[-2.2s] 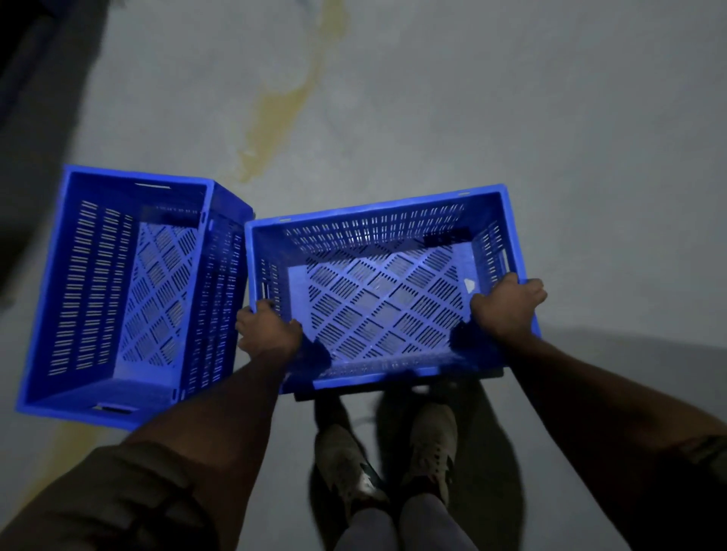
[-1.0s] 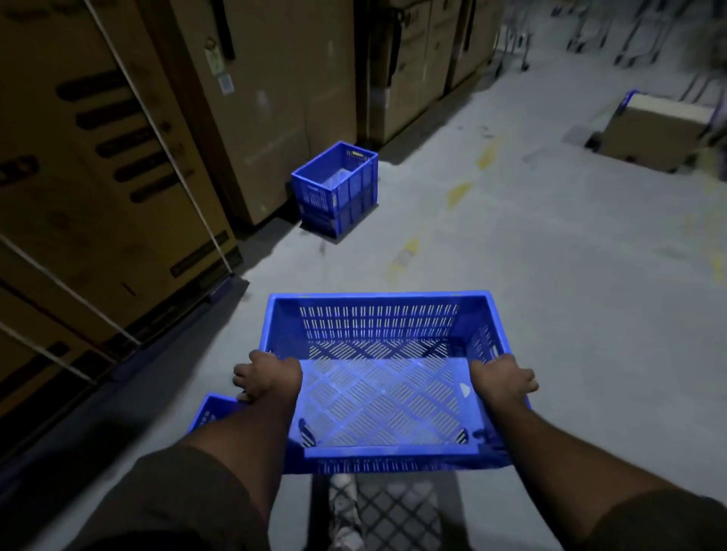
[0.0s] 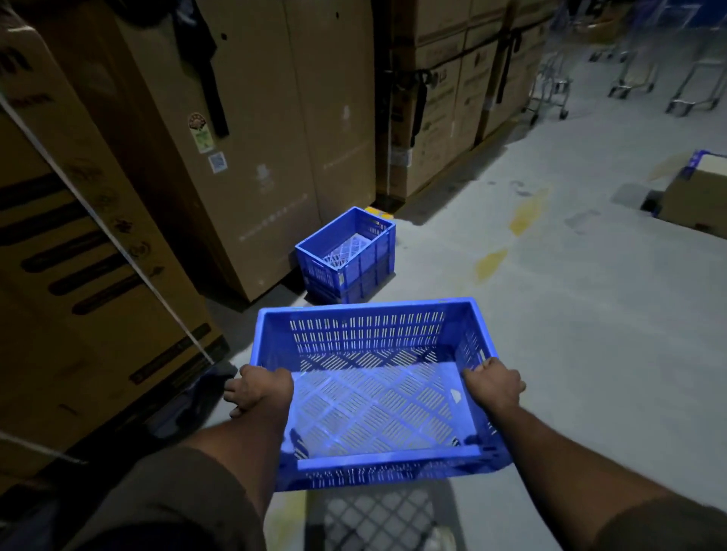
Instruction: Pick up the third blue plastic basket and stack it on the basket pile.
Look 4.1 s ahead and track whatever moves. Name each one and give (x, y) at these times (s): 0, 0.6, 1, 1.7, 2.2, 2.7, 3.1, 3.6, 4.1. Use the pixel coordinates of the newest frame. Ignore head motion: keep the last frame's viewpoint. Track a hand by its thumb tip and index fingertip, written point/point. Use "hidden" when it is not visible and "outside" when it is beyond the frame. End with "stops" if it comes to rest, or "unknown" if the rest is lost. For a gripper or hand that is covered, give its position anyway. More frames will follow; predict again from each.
blue plastic basket: (377, 395) (398, 286) (383, 243) (365, 223) (335, 224) (325, 226) (327, 225) (332, 222) (347, 212)
left hand: (278, 378)/(254, 381) (328, 271)/(311, 278) (325, 234)/(313, 240) (329, 224)/(323, 228) (307, 230)/(301, 232) (301, 233)/(294, 235) (338, 227)/(330, 231) (349, 223)/(347, 233) (367, 212)/(361, 218)
right hand: (469, 374)/(479, 378) (456, 258)/(463, 260) (429, 213)/(436, 215) (394, 195)/(396, 195) (363, 201)/(365, 200) (351, 203)/(354, 202) (347, 225)/(351, 227) (352, 218)/(355, 226) (366, 208)/(366, 213)

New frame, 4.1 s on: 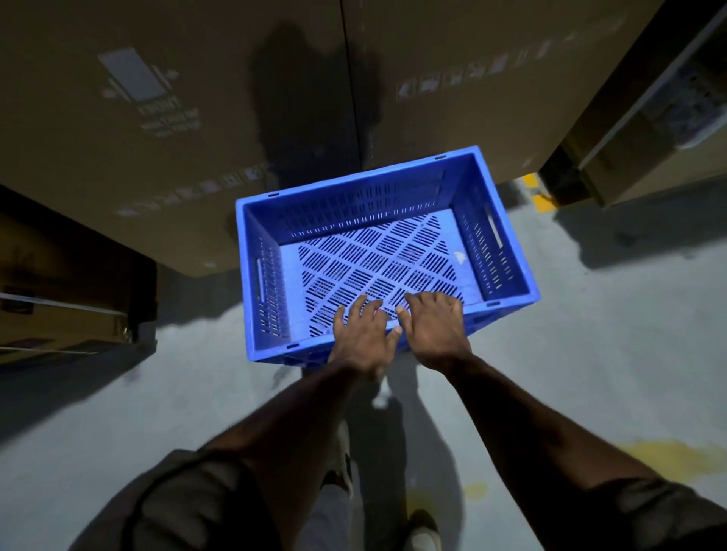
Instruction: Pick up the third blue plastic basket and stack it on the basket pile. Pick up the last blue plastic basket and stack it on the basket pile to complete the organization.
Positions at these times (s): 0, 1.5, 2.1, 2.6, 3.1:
left hand: (396, 324)/(384, 311) (284, 342)/(239, 285) outside unknown
right hand: (404, 306)/(411, 300) (330, 354)/(369, 313) outside unknown

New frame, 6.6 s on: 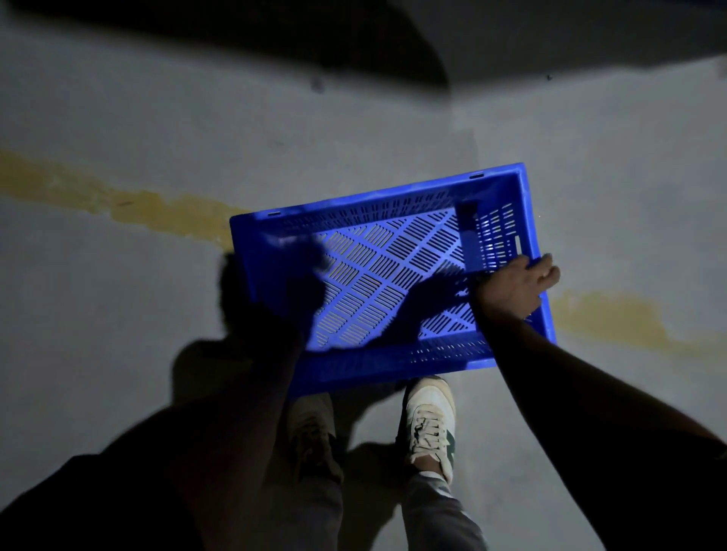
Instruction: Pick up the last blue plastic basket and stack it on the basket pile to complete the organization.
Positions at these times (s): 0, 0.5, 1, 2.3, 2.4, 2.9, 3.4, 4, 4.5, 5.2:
blue plastic basket: (389, 282) (417, 289) hidden hidden hidden hidden hidden hidden hidden hidden
right hand: (480, 278)/(520, 267) (537, 287)/(574, 275) outside unknown

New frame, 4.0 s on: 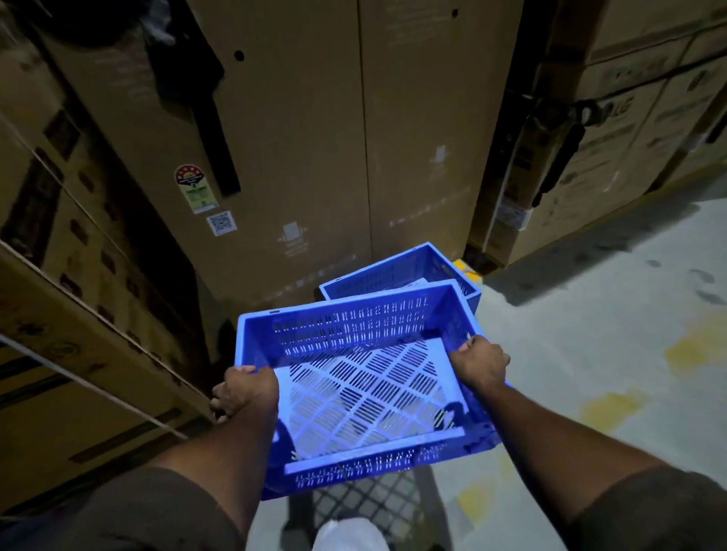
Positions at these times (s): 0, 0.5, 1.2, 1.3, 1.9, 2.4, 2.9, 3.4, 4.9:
blue plastic basket: (363, 389) (370, 320) (354, 271) (354, 270) (361, 265) (369, 263) (399, 261) (418, 251) (410, 255)
left hand: (264, 374)/(258, 371) (292, 318)/(283, 321) (293, 282)/(282, 283) (294, 282)/(285, 282) (346, 288)/(332, 283) (376, 286)/(368, 298) (402, 280)/(398, 298) (427, 267)/(422, 288) (405, 277)/(379, 272)
right hand: (458, 354)/(462, 355) (436, 289)/(441, 290) (404, 251)/(405, 249) (403, 253)/(406, 251) (378, 285)/(383, 293) (391, 282)/(387, 288) (422, 283)/(412, 279) (441, 276)/(436, 270) (432, 267)/(435, 259)

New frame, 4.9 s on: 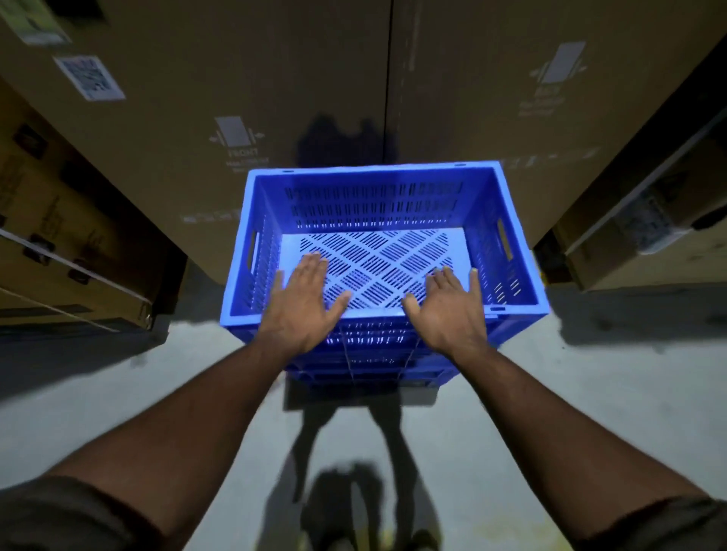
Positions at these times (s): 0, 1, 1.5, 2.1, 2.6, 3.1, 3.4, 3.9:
left hand: (347, 291)/(320, 258) (364, 288)/(354, 266) (363, 290)/(348, 261) (343, 294)/(327, 266) (348, 293)/(322, 262) (349, 313)/(327, 316) (356, 321)/(330, 282) (352, 344)/(322, 295)
right hand: (408, 292)/(434, 272) (379, 292)/(396, 281) (395, 288)/(421, 277) (416, 291)/(439, 277) (412, 293)/(439, 259) (436, 309)/(449, 276) (425, 312)/(452, 275) (429, 315)/(452, 278)

